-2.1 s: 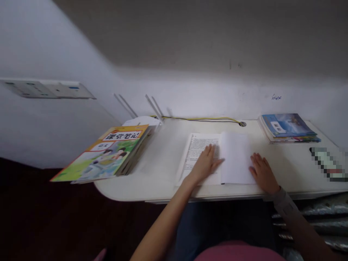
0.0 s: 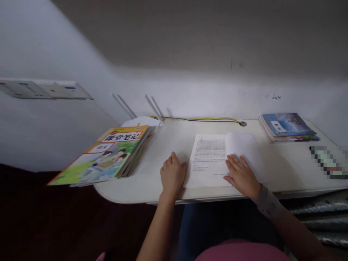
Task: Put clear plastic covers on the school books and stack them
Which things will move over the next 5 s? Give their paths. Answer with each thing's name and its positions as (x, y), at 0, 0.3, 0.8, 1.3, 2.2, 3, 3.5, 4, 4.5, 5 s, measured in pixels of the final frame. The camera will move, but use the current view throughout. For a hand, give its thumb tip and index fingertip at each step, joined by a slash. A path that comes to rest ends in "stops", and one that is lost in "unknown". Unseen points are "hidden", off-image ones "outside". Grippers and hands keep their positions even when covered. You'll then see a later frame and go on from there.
green biology textbook with monkeys: (226, 160) (225, 160) (238, 147) (251, 157) (246, 159) (247, 158) (243, 159) stops
clear plastic book cover: (222, 162) (220, 162) (227, 149) (228, 158) (225, 159) (222, 160) (212, 159) (213, 160) stops
left hand: (183, 163)/(175, 154) (185, 158)/(182, 162) (219, 135)/(215, 138) (184, 155)/(180, 156) (235, 178)/(227, 162) (220, 168)/(217, 156) (209, 168)/(204, 155) (211, 170)/(205, 159) stops
right hand: (227, 176)/(226, 162) (220, 177)/(219, 166) (233, 145)/(232, 129) (265, 157)/(261, 149) (262, 161)/(260, 155) (232, 166)/(226, 156) (216, 170)/(215, 159) (220, 142)/(218, 135) (222, 140)/(223, 134) (218, 140)/(218, 135)

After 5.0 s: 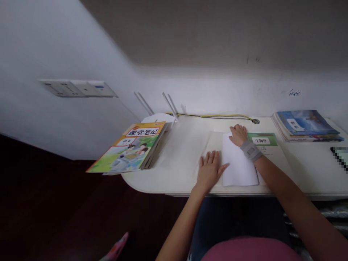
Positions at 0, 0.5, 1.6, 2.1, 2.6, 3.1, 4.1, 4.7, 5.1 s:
clear plastic book cover: (224, 157) (234, 158) (238, 159) (240, 159) (242, 159) (244, 160) (246, 158) stops
left hand: (226, 166)/(219, 153) (243, 176)/(236, 163) (251, 184)/(237, 166) (244, 176)/(234, 166) (221, 161)/(220, 163) (220, 173)/(223, 173) (254, 173)/(245, 155) (244, 170)/(234, 157) (260, 172)/(253, 158)
right hand: (231, 136)/(231, 131) (239, 136)/(237, 130) (244, 157)/(243, 143) (244, 158)/(242, 146) (229, 190)/(223, 174) (228, 184)/(222, 175) (254, 163)/(253, 150) stops

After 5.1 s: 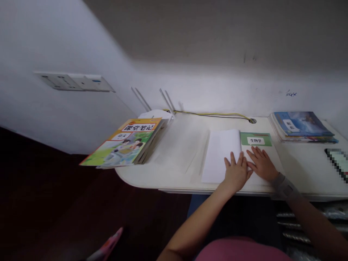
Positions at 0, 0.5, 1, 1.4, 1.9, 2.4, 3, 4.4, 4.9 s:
green biology textbook with monkeys: (243, 157) (241, 157) (241, 158) (242, 158) (240, 158) (243, 156) (261, 156) (243, 157) (241, 156)
clear plastic book cover: (241, 157) (240, 157) (239, 158) (240, 158) (238, 158) (241, 156) (264, 156) (243, 155) (242, 154)
left hand: (254, 172)/(247, 157) (249, 173)/(239, 157) (252, 180)/(238, 162) (210, 161)/(208, 149) (195, 145)/(195, 150) (205, 139)/(221, 144) (275, 159)/(268, 143) (223, 142)/(218, 146) (221, 132)/(220, 132)
right hand: (249, 162)/(247, 151) (248, 163)/(248, 151) (248, 163)/(247, 151) (241, 156)/(242, 146) (228, 153)/(234, 141) (241, 167)/(241, 149) (298, 155)/(290, 146) (262, 147)/(268, 142) (265, 139)/(263, 140)

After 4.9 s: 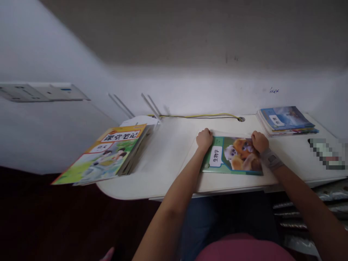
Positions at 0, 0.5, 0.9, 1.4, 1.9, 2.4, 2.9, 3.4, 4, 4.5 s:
left hand: (210, 133)/(209, 133) (205, 134)/(203, 133) (227, 142)/(222, 136) (228, 148)/(225, 139) (211, 144)/(206, 138) (209, 137)/(207, 135) (207, 133)/(206, 138) (209, 138)/(208, 134) (227, 144)/(224, 137) (221, 144)/(217, 136)
right hand: (253, 136)/(252, 137) (247, 133)/(246, 133) (247, 134)/(246, 131) (228, 146)/(226, 139) (241, 146)/(239, 138) (237, 139)/(237, 137) (245, 132)/(246, 135) (242, 135)/(247, 140) (240, 135)/(241, 134) (238, 147)/(235, 138)

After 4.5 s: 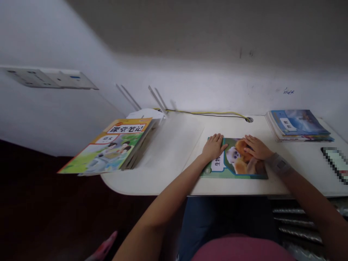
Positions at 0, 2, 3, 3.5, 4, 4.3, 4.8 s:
green biology textbook with monkeys: (235, 157) (265, 123) (298, 119) (299, 118) (301, 121) stops
clear plastic book cover: (235, 157) (265, 123) (298, 119) (299, 118) (301, 121) stops
left hand: (227, 145)/(224, 136) (237, 124)/(234, 125) (286, 126)/(279, 116) (285, 132)/(280, 122) (253, 142)/(255, 136) (189, 155)/(188, 150) (182, 155)/(183, 156)
right hand: (244, 149)/(242, 139) (252, 140)/(251, 136) unknown

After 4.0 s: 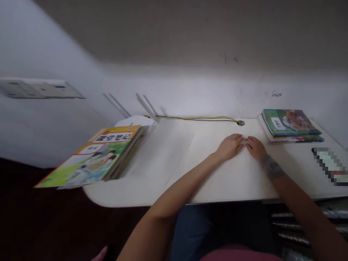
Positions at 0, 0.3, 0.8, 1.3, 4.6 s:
clear plastic book cover: (160, 152) (162, 154) (165, 151) (223, 138) (215, 160)
left hand: (243, 146)/(245, 140) (178, 163)/(177, 158) (170, 163)/(171, 164) (212, 157)/(209, 141) (212, 181)/(211, 167)

